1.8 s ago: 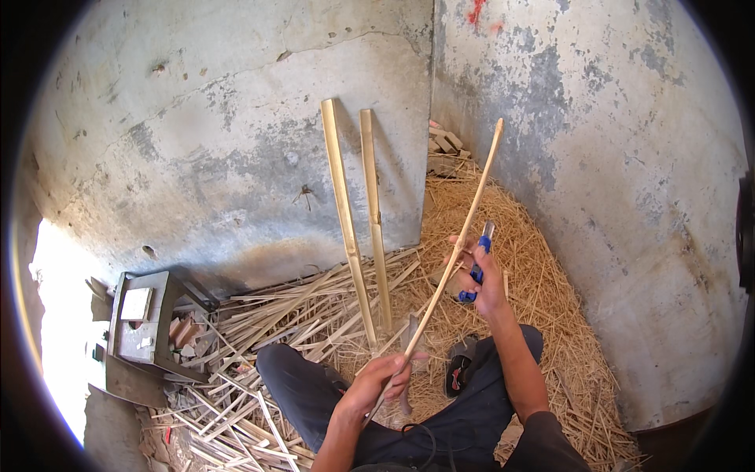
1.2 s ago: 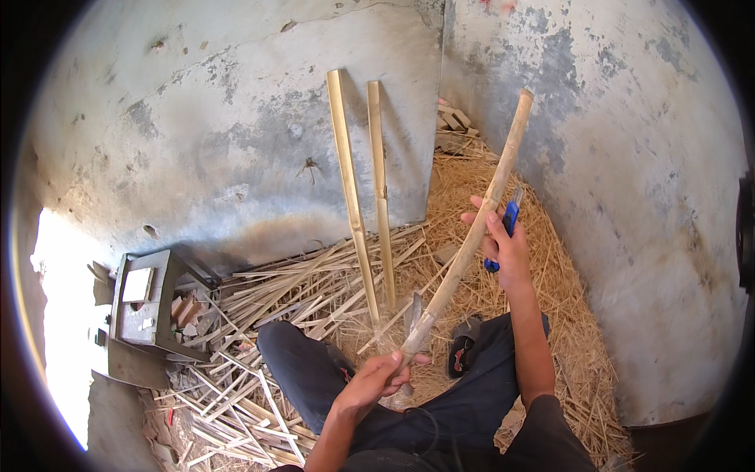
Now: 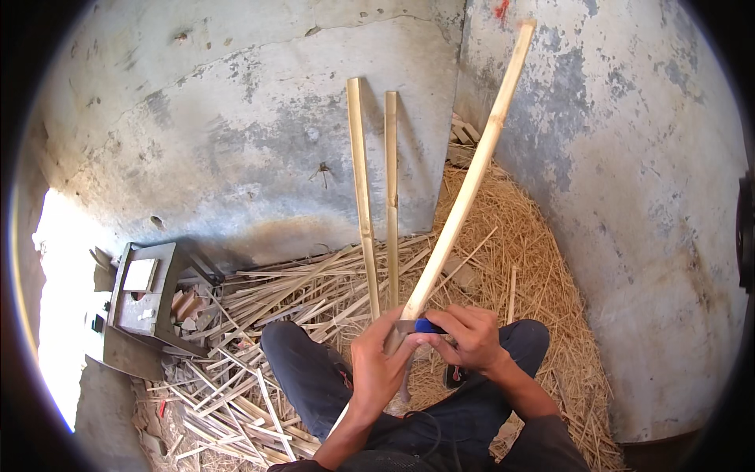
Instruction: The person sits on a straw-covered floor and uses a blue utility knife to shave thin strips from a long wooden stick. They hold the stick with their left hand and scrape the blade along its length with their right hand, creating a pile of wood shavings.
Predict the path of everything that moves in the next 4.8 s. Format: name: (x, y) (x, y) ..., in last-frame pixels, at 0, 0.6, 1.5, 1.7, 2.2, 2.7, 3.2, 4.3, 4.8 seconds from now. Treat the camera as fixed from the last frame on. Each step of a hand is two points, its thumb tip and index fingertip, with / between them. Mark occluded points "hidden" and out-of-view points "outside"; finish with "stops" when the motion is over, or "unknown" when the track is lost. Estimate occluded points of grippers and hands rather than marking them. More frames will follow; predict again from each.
long split bamboo strip: (440, 254) (443, 270) (431, 284) (429, 283) (396, 279) (420, 277) (432, 271) (437, 277) (426, 273)
blue utility knife: (432, 327) (472, 283) (487, 236) (487, 237) (549, 234) (500, 236) (489, 248) (494, 243) (498, 243)
left hand: (423, 333)/(407, 311) (416, 339)/(405, 324) (393, 369)/(384, 355) (390, 371)/(380, 355) (358, 369)/(351, 358) (372, 364)/(358, 356) (391, 357)/(374, 335) (413, 329)/(416, 315) (407, 327)/(404, 307)
right hand: (422, 336)/(428, 315) (457, 287)/(467, 272) (477, 236)/(484, 227) (477, 238)/(484, 228) (542, 214)/(534, 218) (469, 233)/(468, 226) (465, 240)/(471, 244) (472, 239)/(467, 237) (483, 243)/(485, 229)

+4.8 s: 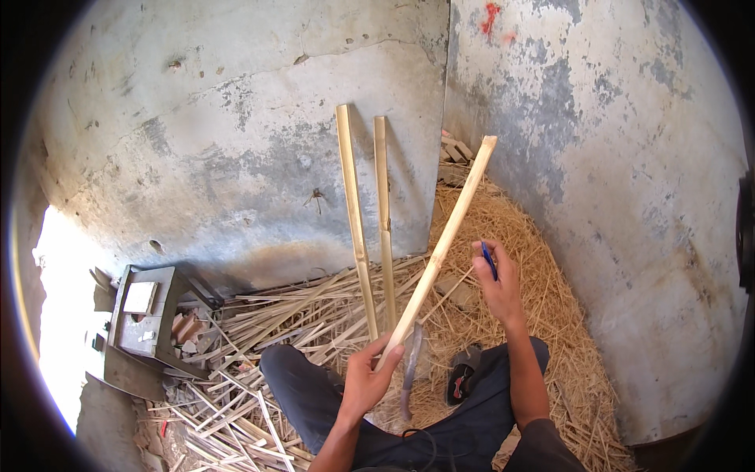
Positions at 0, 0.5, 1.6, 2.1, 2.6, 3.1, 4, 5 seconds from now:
long split bamboo strip: (419, 295) (427, 297) (425, 289) (431, 278) (429, 285) (438, 285) (429, 310) (459, 288)
blue utility knife: (490, 262) (446, 314) (472, 283) (422, 348) (445, 317) (429, 343) (491, 244) (480, 284)
left hand: (402, 348)/(398, 328) (402, 354)/(410, 341) (395, 370)/(395, 372) (407, 356)/(402, 358) (404, 355)/(394, 363) (404, 355)/(405, 368) (389, 384)/(387, 396) (399, 366)/(421, 394)
right hand: (474, 263)/(476, 248) (434, 320)/(441, 301) (461, 289)/(454, 279) (414, 358)/(422, 337) (434, 322)/(445, 307) (419, 351)/(431, 332) (473, 250)/(478, 247) (467, 294)/(455, 278)

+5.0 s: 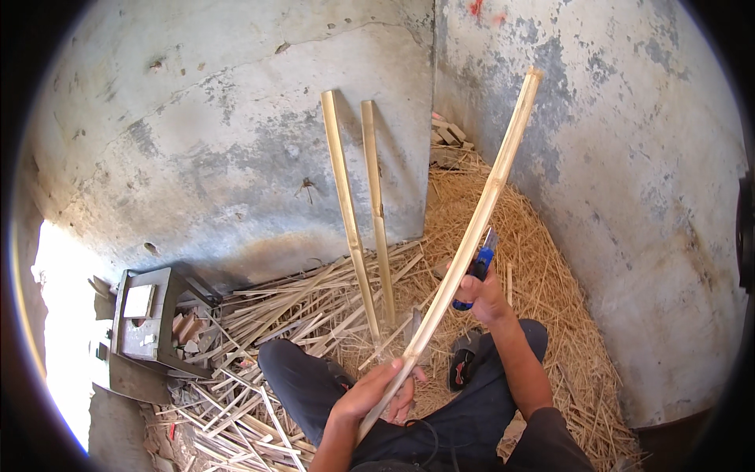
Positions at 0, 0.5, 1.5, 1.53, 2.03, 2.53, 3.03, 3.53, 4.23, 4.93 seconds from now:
long split bamboo strip: (455, 274) (441, 264) (431, 274) (430, 274) (419, 316) (423, 313) (419, 309) (396, 338) (382, 342) (381, 339)
blue utility knife: (477, 269) (463, 309) (459, 284) (459, 280) (497, 205) (501, 215) (489, 219) (467, 229) (450, 228) (448, 226)
left hand: (396, 356)/(420, 384) (401, 347)/(409, 367) (396, 358)/(384, 359) (395, 358)/(383, 359) (381, 387)/(369, 392) (388, 394)/(372, 392) (424, 310)/(421, 310) (386, 361)/(385, 369) (373, 366)/(371, 372) (366, 363)/(375, 379)
right hand: (463, 280)/(450, 264) (453, 314)/(452, 294) (445, 290)/(456, 274) (445, 287)/(456, 271) (481, 206)/(486, 207) (491, 212)/(493, 211) (480, 219)/(483, 214) (458, 231)/(461, 227) (438, 229)/(444, 224) (438, 227)/(444, 220)

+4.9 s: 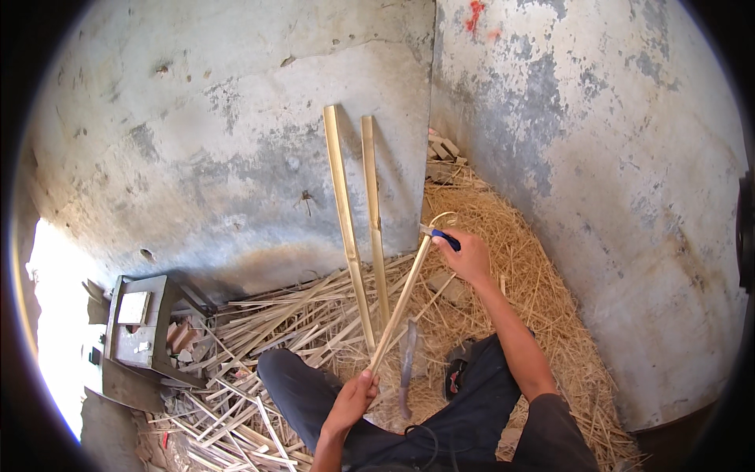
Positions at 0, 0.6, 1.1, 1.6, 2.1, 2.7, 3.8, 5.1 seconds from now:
long split bamboo strip: (381, 348) (388, 344) (393, 350) (392, 355) (385, 360) (379, 366) (386, 322) (385, 325)
blue utility knife: (446, 238) (475, 242) (474, 240) (467, 246) (464, 247) (480, 244) (490, 238) (475, 280)
left hand: (366, 372)/(375, 387) (381, 372)/(373, 372) (386, 378)/(374, 378) (387, 379)/(373, 379) (383, 378)/(370, 379) (370, 382)/(364, 386) (360, 349)/(382, 372) (358, 352)/(381, 373)
right hand: (436, 239)/(442, 233) (458, 240)/(461, 226) (459, 242)/(466, 234) (456, 252)/(462, 246) (460, 254)/(461, 247) (463, 258)/(467, 259) (477, 236)/(478, 237) (453, 289)/(451, 282)

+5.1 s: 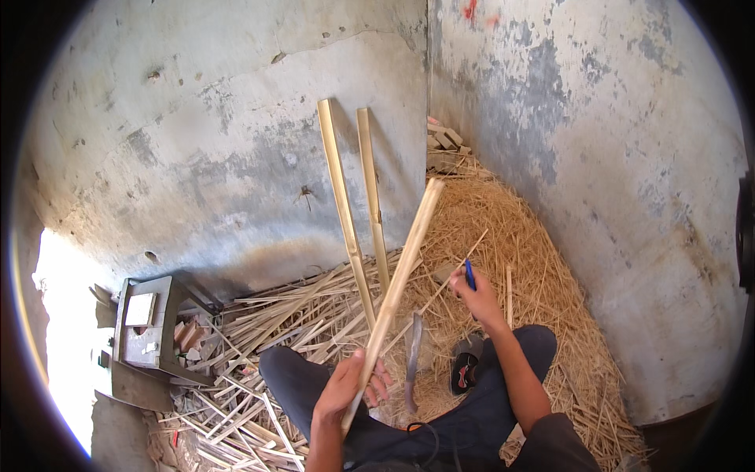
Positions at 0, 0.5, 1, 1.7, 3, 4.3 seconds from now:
long split bamboo strip: (383, 321) (366, 325) (363, 317) (355, 313) (390, 312) (261, 332)
blue utility knife: (470, 276) (418, 373) (426, 382) (439, 396) stops
long steel machete: (413, 362) (413, 362) (411, 357) (410, 356) (500, 246) (458, 307)
left hand: (356, 349)/(380, 370) (343, 356)/(367, 365) (338, 353)/(362, 361) (329, 355)/(355, 366) (365, 347)/(388, 363) (303, 334)/(305, 310)
right hand: (453, 282)/(451, 275) (419, 380)/(424, 377) (407, 399)/(405, 388) (398, 398)/(401, 390) (460, 295)/(468, 293) (445, 291)/(436, 290)

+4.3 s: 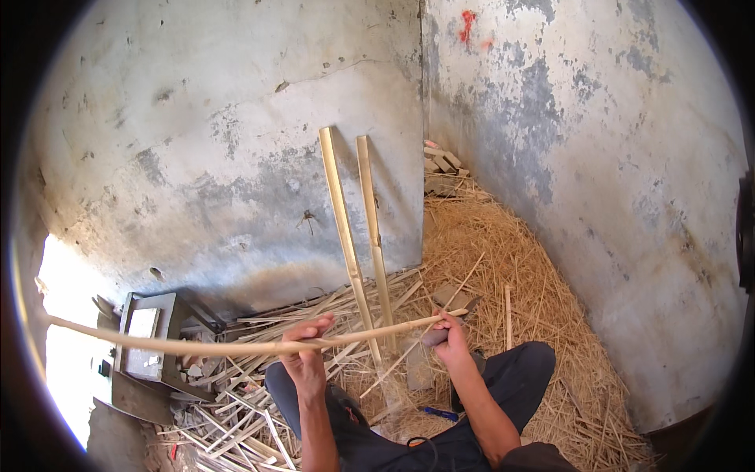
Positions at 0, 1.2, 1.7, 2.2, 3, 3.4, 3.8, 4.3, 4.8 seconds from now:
long split bamboo strip: (265, 348) (393, 284) (395, 285) (393, 275) (403, 275) (399, 277) (399, 279) (404, 278) (391, 279)
long steel machete: (452, 323) (425, 347) (430, 352) (428, 348) (427, 349) (425, 348) (442, 321) (426, 351) (425, 352)
left hand: (306, 349)/(308, 327) (409, 310)/(412, 307) (414, 308)/(413, 290) (400, 220)/(410, 216) (399, 222)/(403, 255) (393, 223)/(397, 256) (396, 224)/(397, 259) (400, 225)/(401, 259) (384, 226)/(387, 257)
right hand: (443, 311)/(435, 310) (422, 368)/(418, 377) (422, 373)/(419, 380) (420, 376)/(418, 382) (416, 377)/(420, 381) (416, 377)/(421, 380) (422, 367)/(425, 370) (417, 382)/(421, 384) (415, 379)/(420, 383)

